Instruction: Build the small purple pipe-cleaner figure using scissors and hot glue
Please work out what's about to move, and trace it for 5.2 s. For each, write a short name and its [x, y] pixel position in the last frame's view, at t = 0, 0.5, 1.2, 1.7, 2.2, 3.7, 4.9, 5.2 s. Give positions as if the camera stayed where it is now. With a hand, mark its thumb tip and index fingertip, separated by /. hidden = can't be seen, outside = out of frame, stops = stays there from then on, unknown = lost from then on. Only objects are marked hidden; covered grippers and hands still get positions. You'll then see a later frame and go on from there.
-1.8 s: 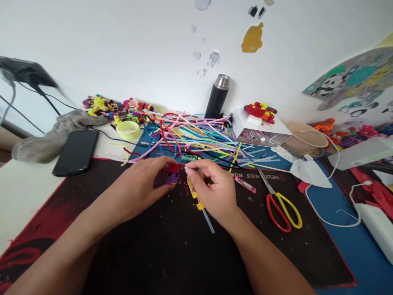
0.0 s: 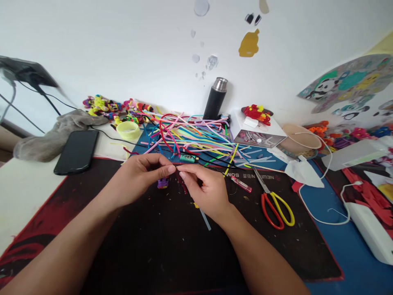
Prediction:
left hand: [180, 167]/[172, 174] [176, 163]/[167, 170] [177, 163]/[165, 171] [174, 163]/[162, 171] [177, 162]/[171, 163] [184, 174]/[177, 176] [185, 176]/[179, 177] [181, 173]/[176, 174]
right hand: [181, 172]/[173, 171] [189, 166]/[182, 165] [187, 168]/[179, 167] [186, 170]/[179, 168] [185, 170]/[178, 168] [180, 173]/[177, 174] stops

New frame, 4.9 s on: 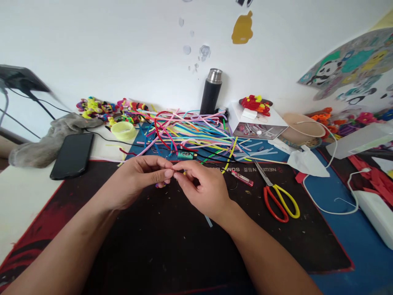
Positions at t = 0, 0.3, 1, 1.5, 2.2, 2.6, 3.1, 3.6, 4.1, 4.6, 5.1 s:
small purple and red pipe-cleaner figure: [161, 184] [161, 184] [161, 184] [161, 184] [161, 184] [161, 184] [161, 184] [161, 184] [162, 174] [162, 162] [162, 163]
left hand: [180, 173]/[175, 174] [176, 171]/[172, 172] [177, 172]/[173, 173] [177, 171]/[173, 173] [159, 160]/[157, 164] [145, 177]/[146, 180] [146, 177]/[145, 177] [146, 168]/[146, 167] [159, 168]/[165, 167] [161, 160]/[162, 155] [163, 163]/[160, 156]
right hand: [175, 173]/[171, 170] [176, 171]/[171, 169] [177, 171]/[171, 169] [178, 169]/[172, 168] [175, 170]/[171, 170] [166, 178]/[165, 178] [165, 181]/[164, 175] [160, 189]/[163, 168] [160, 183]/[162, 166] [168, 170]/[166, 161] [172, 168]/[171, 169]

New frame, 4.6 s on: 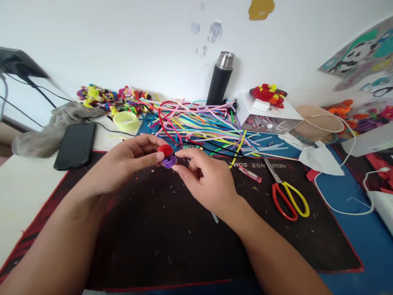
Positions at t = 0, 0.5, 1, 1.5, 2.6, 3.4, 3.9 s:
left hand: [166, 154]/[167, 148] [169, 158]/[165, 149] [173, 162]/[167, 152] [172, 160]/[169, 153] [175, 164]/[170, 153] [176, 167]/[174, 155] [172, 157]/[167, 148]
right hand: [173, 164]/[172, 155] [177, 162]/[177, 163] [181, 164]/[178, 168] [184, 166]/[181, 170] [180, 161]/[180, 163] [180, 166]/[182, 167] [187, 162]/[189, 164]

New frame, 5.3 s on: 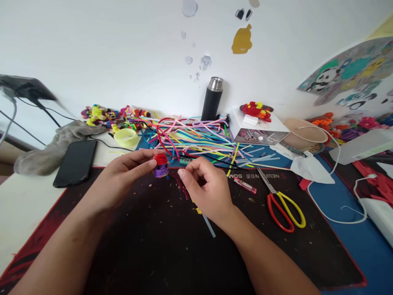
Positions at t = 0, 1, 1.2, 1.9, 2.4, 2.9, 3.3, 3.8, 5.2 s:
small purple and red pipe-cleaner figure: [161, 165] [163, 164] [166, 163] [166, 165] [170, 170] [163, 163] [162, 163] [162, 163] [148, 152]
left hand: [161, 161]/[162, 153] [164, 157]/[167, 151] [167, 159]/[170, 155] [166, 161]/[165, 155] [174, 169]/[171, 158] [162, 158]/[164, 153] [160, 156]/[164, 150] [161, 156]/[164, 151] [146, 147]/[148, 144]
right hand: [177, 169]/[186, 180] [174, 172]/[180, 178] [178, 169]/[181, 173] [180, 168]/[182, 173] [180, 170]/[180, 174] [181, 172]/[186, 179] [176, 173]/[185, 186] [172, 178]/[169, 175] [206, 197]/[202, 182]

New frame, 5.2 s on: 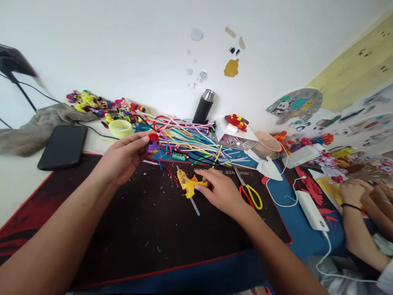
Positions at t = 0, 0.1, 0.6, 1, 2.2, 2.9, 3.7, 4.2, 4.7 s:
small purple and red pipe-cleaner figure: [152, 143] [152, 143] [152, 144] [152, 144] [155, 146] [158, 149] stops
yellow hot glue gun: [187, 184] [187, 184] [185, 184] [187, 179] [193, 145] [195, 152] [193, 156] stops
left hand: [153, 137]/[151, 136] [152, 137]/[152, 135] [153, 137]/[151, 138] [153, 138]/[153, 138] [155, 140]/[156, 139] [160, 142]/[159, 141] [158, 141]/[159, 138] [160, 142]/[158, 137] [161, 142]/[159, 138]
right hand: [194, 184]/[192, 173] [199, 188]/[195, 174] [196, 188]/[189, 180] [195, 187]/[189, 179] [194, 153]/[184, 161] [193, 157]/[179, 170] [184, 163]/[185, 181] [184, 164]/[189, 185] [183, 164]/[190, 185]

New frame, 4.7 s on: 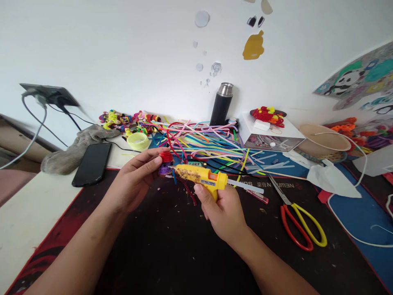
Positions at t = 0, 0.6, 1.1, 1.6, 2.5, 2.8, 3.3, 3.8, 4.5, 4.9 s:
small purple and red pipe-cleaner figure: [166, 162] [166, 163] [165, 162] [165, 162] [164, 162] [163, 160] [162, 160] [93, 135] [133, 144] [132, 143]
yellow hot glue gun: [204, 178] [204, 178] [204, 177] [204, 178] [202, 178] [202, 179] [201, 180] [198, 177] [216, 196] [206, 205]
left hand: [166, 157]/[167, 151] [166, 156]/[167, 151] [164, 156]/[166, 150] [164, 157]/[166, 150] [163, 156]/[165, 149] [162, 154]/[165, 148] [161, 155]/[163, 148] [91, 130]/[90, 136] [132, 137]/[127, 142] [129, 136]/[128, 139]
right hand: [195, 183]/[207, 209] [195, 184]/[208, 210] [195, 185]/[208, 210] [196, 185]/[209, 210] [194, 186]/[207, 205] [193, 188]/[200, 204] [191, 188]/[193, 197] [188, 186]/[197, 207] [219, 203]/[214, 192] [218, 206]/[213, 201]

